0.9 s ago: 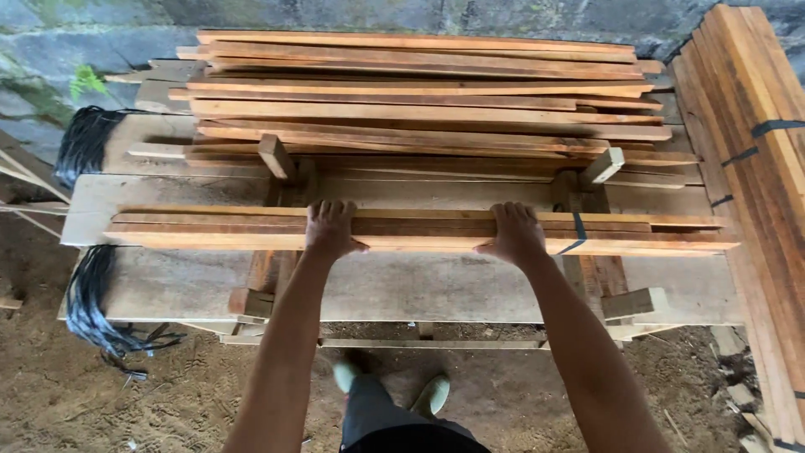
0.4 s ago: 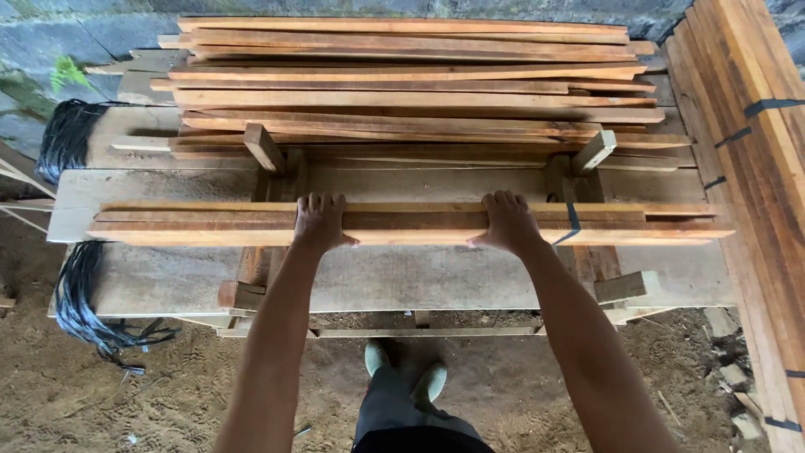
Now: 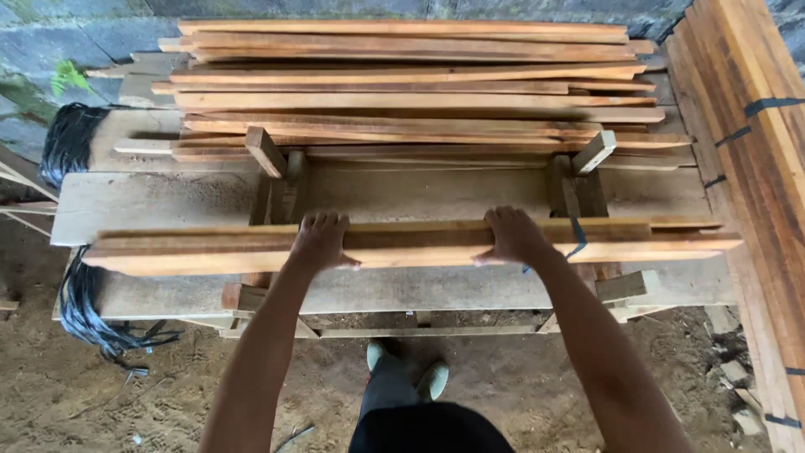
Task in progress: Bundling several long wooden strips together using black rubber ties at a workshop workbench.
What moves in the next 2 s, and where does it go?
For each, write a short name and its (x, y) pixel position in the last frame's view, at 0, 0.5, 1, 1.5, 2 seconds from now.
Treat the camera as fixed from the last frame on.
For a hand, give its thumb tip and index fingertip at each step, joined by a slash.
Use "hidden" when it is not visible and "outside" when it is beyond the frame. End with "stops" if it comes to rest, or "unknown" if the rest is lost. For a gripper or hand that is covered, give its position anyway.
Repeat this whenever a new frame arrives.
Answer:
bundle of wooden strips tied with black rubber: (415, 245) (416, 235) (414, 222) (417, 216) (423, 220)
left hand: (355, 264)/(345, 226) (359, 242)/(355, 206) (392, 215)/(389, 198) (390, 216)/(391, 191) (378, 223)/(366, 189)
right hand: (480, 263)/(490, 225) (478, 241)/(488, 207) (400, 218)/(408, 197) (413, 207)/(420, 191) (499, 216)/(512, 190)

